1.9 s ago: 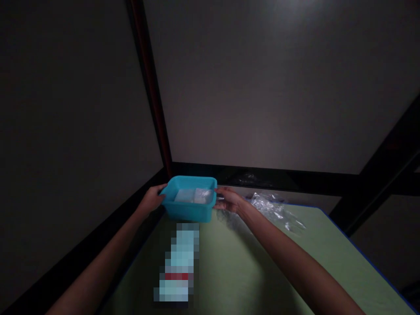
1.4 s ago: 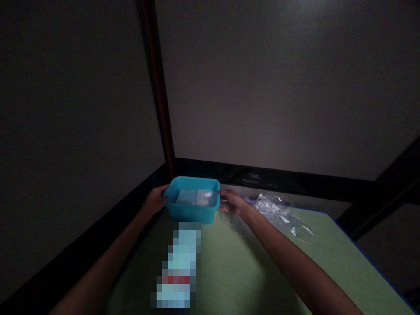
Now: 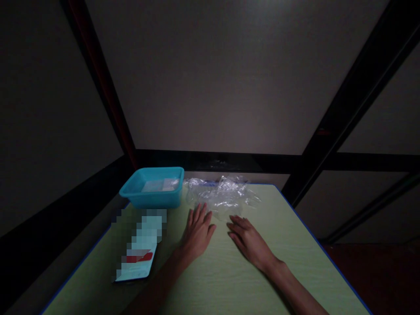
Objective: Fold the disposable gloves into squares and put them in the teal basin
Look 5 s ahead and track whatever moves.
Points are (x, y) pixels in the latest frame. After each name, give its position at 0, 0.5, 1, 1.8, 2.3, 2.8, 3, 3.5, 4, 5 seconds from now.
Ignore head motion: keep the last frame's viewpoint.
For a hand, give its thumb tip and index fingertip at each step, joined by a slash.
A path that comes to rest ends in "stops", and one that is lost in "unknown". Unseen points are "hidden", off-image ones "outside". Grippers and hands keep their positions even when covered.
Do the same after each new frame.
clear disposable glove: (223, 207) (223, 207) (223, 210) (233, 242) (233, 258) (233, 262) (230, 261) (231, 252) (230, 249) (225, 217)
left hand: (213, 225)/(213, 213) (207, 220)/(209, 204) (210, 235)/(222, 215) (210, 281)/(224, 264) (201, 232)/(219, 238) (200, 255)/(198, 254) (201, 238)/(199, 241) (202, 230)/(199, 228) (203, 232)/(201, 236) (197, 229)/(192, 238)
right hand: (230, 234)/(225, 226) (229, 233)/(225, 225) (231, 222)/(228, 216) (243, 220)/(239, 218) (244, 223)/(245, 226) (236, 225)/(238, 232) (237, 223)/(238, 230) (238, 225)/(249, 235) (240, 225)/(245, 236) (261, 234)/(250, 235)

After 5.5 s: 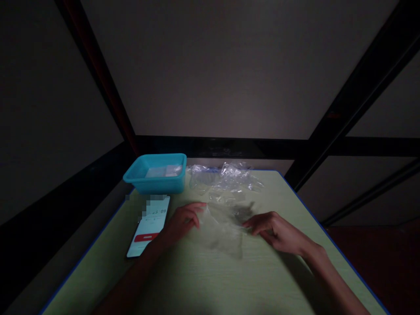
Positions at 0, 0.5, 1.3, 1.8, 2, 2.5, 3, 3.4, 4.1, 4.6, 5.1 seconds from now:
clear disposable glove: (222, 224) (223, 232) (227, 243) (228, 243) (228, 243) (227, 243) (226, 244) (226, 243) (228, 245) (232, 251) (233, 253)
left hand: (199, 221)/(199, 231) (214, 247)/(225, 244) outside/(253, 273) outside/(255, 277) outside/(256, 277) outside/(255, 277) outside/(255, 277) outside/(255, 277) outside/(256, 285) (230, 272)/(237, 242) (232, 280)/(238, 243)
right hand: (261, 231)/(249, 243) (253, 221)/(241, 226) (221, 251)/(209, 232) (249, 208)/(250, 205) (247, 218)/(254, 218) (249, 218)/(254, 213) (244, 214)/(250, 214) (245, 216)/(249, 201) (263, 198)/(270, 189) (240, 216)/(246, 213) (238, 220)/(245, 214)

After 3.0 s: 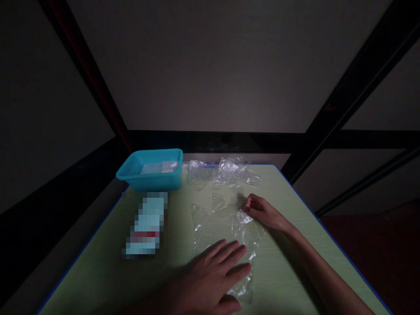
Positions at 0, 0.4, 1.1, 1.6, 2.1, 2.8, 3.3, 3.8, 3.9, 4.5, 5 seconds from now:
clear disposable glove: (225, 238) (225, 238) (227, 239) (231, 245) (232, 246) (233, 247) (238, 255) stops
left hand: (244, 313)/(254, 269) (245, 314)/(254, 269) outside/(255, 276) (229, 265)/(235, 236) (231, 273)/(237, 237) (230, 274)/(237, 239) (230, 288)/(243, 248) (233, 290)/(244, 249) unknown
right hand: (242, 208)/(248, 209) (243, 210)/(247, 196) (261, 192)/(267, 183) (238, 210)/(244, 208) (236, 214)/(243, 208) (254, 192)/(262, 184) (235, 210)/(238, 205) unknown

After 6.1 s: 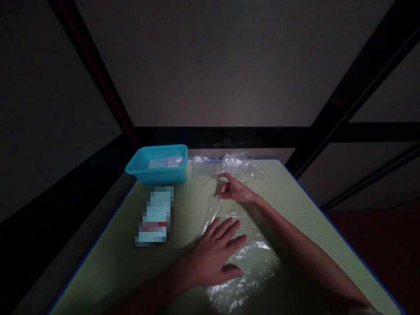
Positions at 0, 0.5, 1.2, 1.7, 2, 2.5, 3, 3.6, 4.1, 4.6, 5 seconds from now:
clear disposable glove: (241, 247) (243, 247) (236, 248) (228, 241) (231, 242) (231, 240) (231, 240) (231, 239) (233, 237) stops
left hand: (238, 277)/(248, 239) (240, 271)/(240, 229) (222, 260)/(220, 223) (206, 248)/(215, 215) (220, 236)/(224, 213) (233, 246)/(235, 223) (214, 249)/(216, 223) (215, 249)/(217, 223) (213, 249)/(217, 223) (211, 249)/(215, 222) (226, 240)/(223, 213)
right hand: (218, 198)/(217, 179) (233, 209)/(221, 207) (221, 220)/(214, 201) (232, 208)/(225, 193) (239, 220)/(231, 201) (239, 246)/(236, 222) (249, 245)/(249, 220) (225, 235)/(223, 212) (244, 220)/(244, 201) (249, 218)/(250, 200) (251, 217)/(251, 200)

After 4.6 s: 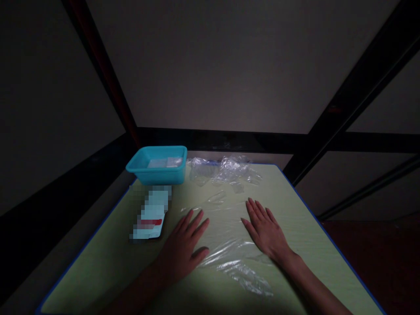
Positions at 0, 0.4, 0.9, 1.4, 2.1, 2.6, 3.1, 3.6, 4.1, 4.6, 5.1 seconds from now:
clear disposable glove: (226, 238) (227, 238) (228, 236) (223, 235) (223, 233) (221, 233) stops
left hand: (204, 249)/(209, 222) (219, 240)/(218, 214) (244, 239)/(239, 214) (203, 230)/(200, 208) (211, 238)/(211, 206) (208, 230)/(206, 198) (205, 227)/(207, 198) (207, 230)/(212, 210) stops
right hand: (243, 220)/(246, 203) (245, 220)/(247, 203) (249, 220)/(245, 204) (249, 219)/(247, 203) (223, 196)/(220, 187) (224, 192)/(222, 194) (222, 222)/(219, 212) (225, 238)/(216, 224) (224, 246)/(212, 224) (229, 254)/(215, 232) (229, 247)/(217, 223)

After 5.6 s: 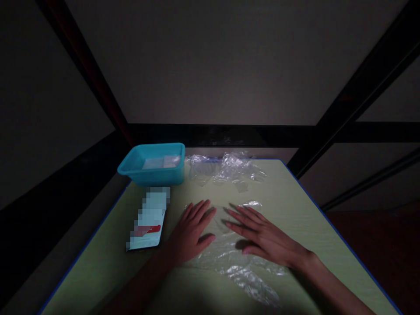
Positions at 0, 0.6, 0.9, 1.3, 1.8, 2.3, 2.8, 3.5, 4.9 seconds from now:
left hand: (211, 236)/(217, 212) (214, 238)/(221, 234) (227, 263)/(233, 250) (229, 267)/(233, 250) (230, 268)/(232, 245) (228, 264)/(231, 240) (226, 263)/(231, 248) (223, 270)/(238, 275) (196, 245)/(208, 239)
right hand: (241, 255)/(225, 225) (276, 310)/(274, 304) (280, 305)/outside (283, 308)/outside (270, 253)/(265, 257) (250, 247)/(247, 236) (247, 235)/(242, 229) outside/(238, 273) (278, 258)/(265, 236)

